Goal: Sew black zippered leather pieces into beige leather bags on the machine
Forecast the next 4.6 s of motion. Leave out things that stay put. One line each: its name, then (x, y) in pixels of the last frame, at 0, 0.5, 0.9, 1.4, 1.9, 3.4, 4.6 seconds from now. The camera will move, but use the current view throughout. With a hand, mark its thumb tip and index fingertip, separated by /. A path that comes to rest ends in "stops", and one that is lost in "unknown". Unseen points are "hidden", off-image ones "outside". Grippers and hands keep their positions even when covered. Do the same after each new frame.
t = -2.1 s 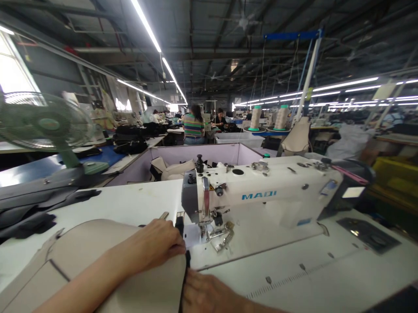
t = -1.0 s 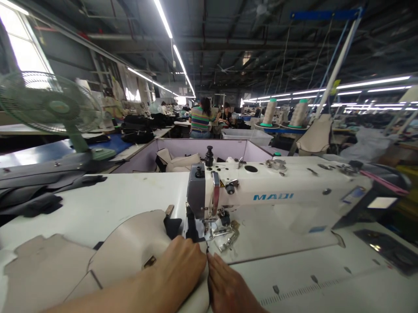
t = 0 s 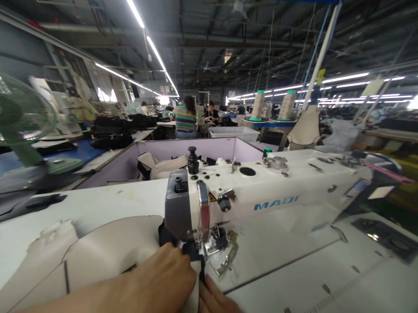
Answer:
beige leather bag with dark edging: (104, 261) (84, 294) (87, 294) (83, 300) (71, 305) (82, 302) outside
metal swing-away sewing guide: (223, 256) (223, 256) (223, 256) (223, 256) (223, 256) (224, 253) (223, 244)
left hand: (178, 279)/(181, 290) (183, 267)/(177, 279) (192, 262)/(186, 268) (192, 260)/(187, 263) (191, 261)/(188, 265) (191, 263)/(189, 261) outside

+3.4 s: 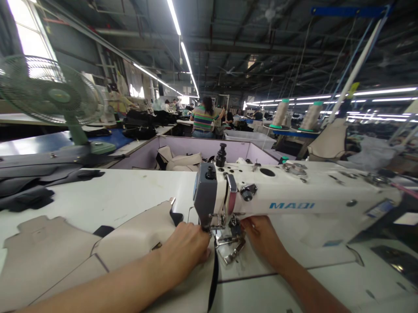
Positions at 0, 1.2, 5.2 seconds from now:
beige leather bag with dark edging: (121, 252) outside (148, 228)
left hand: (203, 246)/(201, 244) outside/(194, 279) (214, 279)/(214, 280)
right hand: (241, 217)/(238, 229) outside/(210, 300) (222, 266)/(212, 266)

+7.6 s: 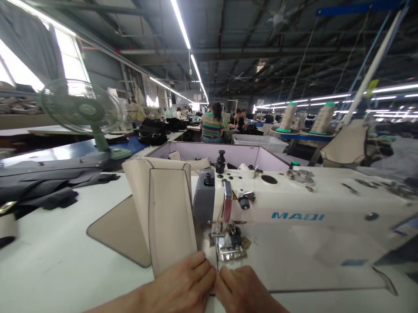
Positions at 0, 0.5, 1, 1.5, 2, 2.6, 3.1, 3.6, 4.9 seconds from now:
beige leather bag with dark edging: (163, 222) (163, 206) (157, 190) (148, 202) (151, 211) (154, 208) (160, 206) (153, 204) (156, 199)
left hand: (213, 287)/(205, 291) (211, 263)/(208, 263) (178, 263)/(199, 217) (188, 265)/(191, 265) (193, 268)/(203, 259) (193, 274)/(200, 267) (198, 277)/(200, 265) (200, 266)/(198, 263) (207, 273)/(210, 264)
right hand: (222, 278)/(218, 294) (223, 262)/(216, 274) (215, 256)/(216, 261) (220, 265)/(215, 271) (215, 263)/(211, 256) (215, 267)/(208, 263) (210, 273)/(207, 257) (218, 255)/(214, 258) (221, 259)/(213, 258)

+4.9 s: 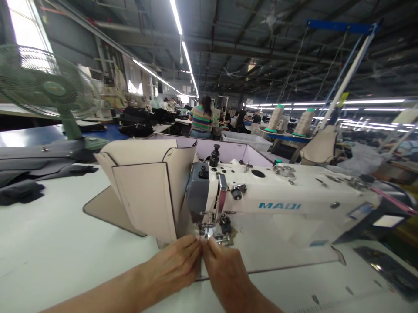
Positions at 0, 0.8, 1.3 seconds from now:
beige leather bag with dark edging: (144, 193) (134, 200) (132, 206)
left hand: (197, 262)/(199, 254) (187, 266)/(191, 262) (191, 264)/(194, 256)
right hand: (210, 248)/(202, 248) (198, 260)/(201, 256) (195, 257)/(197, 247)

